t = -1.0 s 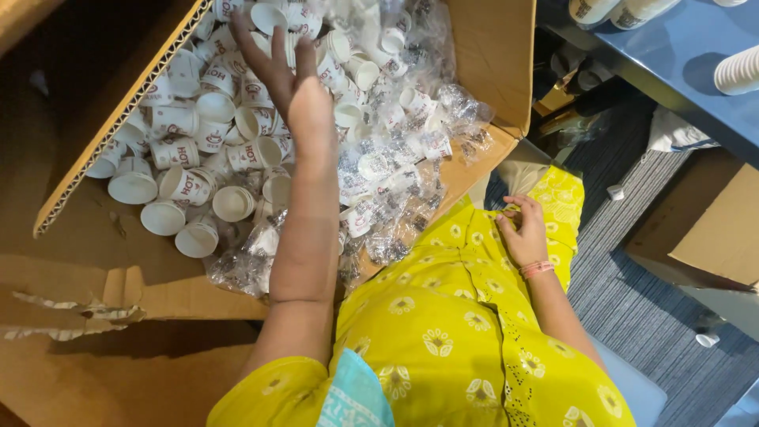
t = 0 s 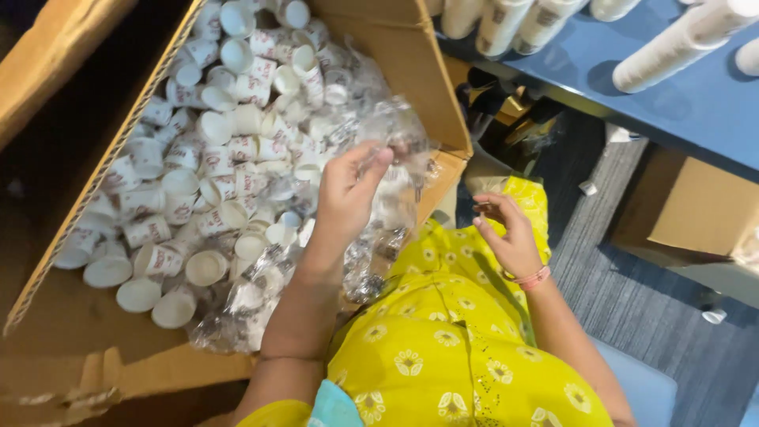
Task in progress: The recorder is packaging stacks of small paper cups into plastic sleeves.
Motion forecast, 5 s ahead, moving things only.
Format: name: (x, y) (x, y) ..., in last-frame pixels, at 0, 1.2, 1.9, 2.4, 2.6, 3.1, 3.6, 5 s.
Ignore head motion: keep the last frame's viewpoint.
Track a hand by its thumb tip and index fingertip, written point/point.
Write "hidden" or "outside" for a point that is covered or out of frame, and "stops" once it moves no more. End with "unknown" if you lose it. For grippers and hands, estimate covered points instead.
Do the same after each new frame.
clear plastic sleeve: (391, 154) (449, 278) (451, 280) (463, 284) (464, 285) (460, 283) (452, 277) (599, 214)
left hand: (388, 161)/(394, 153) (492, 225)/(503, 199) (487, 203)/(489, 203) (492, 210)/(492, 210) (493, 211)/(494, 209) (488, 211)/(490, 208) (484, 197)/(489, 200) (581, 122)/(583, 105)
right hand: (474, 226)/(475, 203) (501, 222)/(511, 200) (495, 216)/(506, 206) (501, 218)/(509, 207) (506, 219)/(514, 206) (507, 221)/(508, 216) (498, 224)/(506, 212) (655, 142)/(669, 129)

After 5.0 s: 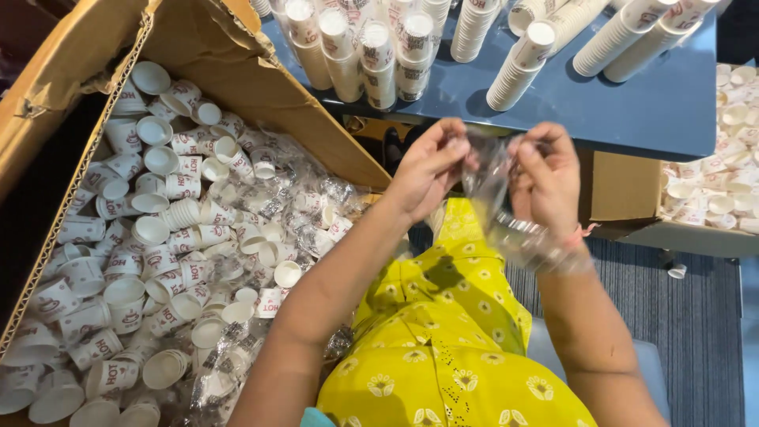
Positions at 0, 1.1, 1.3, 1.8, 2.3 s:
clear plastic sleeve: (508, 216) (551, 14) (531, 43) (515, 69) (474, 154)
stack of white paper cups: (519, 68) (519, 68) (519, 74) (512, 80) (478, 159)
left hand: (465, 142)/(465, 127) (496, 59)/(501, 52) (490, 81)/(496, 72) (472, 110)/(479, 97) (474, 205)/(482, 192)
right hand: (527, 145)/(535, 131) (540, 69)/(548, 46) (526, 93)/(541, 59) (517, 121)/(538, 86) (498, 206)/(510, 184)

